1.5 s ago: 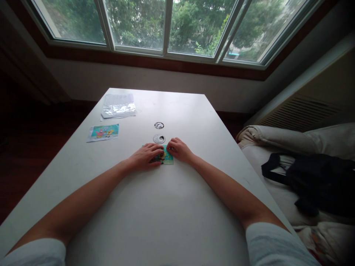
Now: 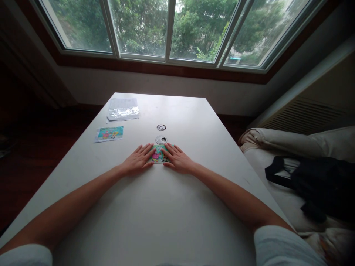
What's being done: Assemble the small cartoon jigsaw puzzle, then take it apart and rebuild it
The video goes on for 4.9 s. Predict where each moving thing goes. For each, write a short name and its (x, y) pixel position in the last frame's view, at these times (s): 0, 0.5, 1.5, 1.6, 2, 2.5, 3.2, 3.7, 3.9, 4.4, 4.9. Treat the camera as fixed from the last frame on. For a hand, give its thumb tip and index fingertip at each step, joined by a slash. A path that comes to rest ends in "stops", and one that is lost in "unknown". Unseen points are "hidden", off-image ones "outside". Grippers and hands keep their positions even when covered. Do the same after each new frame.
left hand: (153, 163)/(157, 149) (152, 161)/(155, 147) (158, 158)/(159, 145) stops

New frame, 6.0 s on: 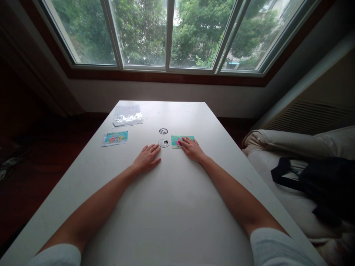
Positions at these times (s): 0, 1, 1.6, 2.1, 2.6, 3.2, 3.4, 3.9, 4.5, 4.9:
right hand: (182, 146)/(179, 140) (168, 165)/(167, 154) (169, 168)/(167, 153) (169, 170)/(167, 153) (170, 163)/(170, 151) (168, 171)/(165, 155) (168, 172)/(165, 155) unknown

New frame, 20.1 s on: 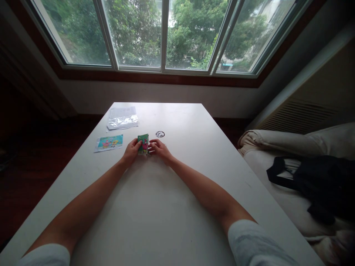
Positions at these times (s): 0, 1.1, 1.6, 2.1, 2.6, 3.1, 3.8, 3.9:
small green cartoon jigsaw puzzle: (143, 145) (146, 148) (146, 149) (146, 149) (145, 150) (145, 152) stops
left hand: (143, 141)/(144, 140) (147, 146)/(146, 140) (146, 149)/(146, 142) (143, 151)/(145, 146) (142, 150)/(147, 145) (143, 148)/(145, 146) (147, 148)/(147, 147) (147, 148)/(147, 147)
right hand: (150, 144)/(149, 143) (150, 148)/(148, 144) (151, 149)/(148, 145) (151, 150)/(149, 146) (151, 150)/(148, 146) (150, 149)/(151, 150) stops

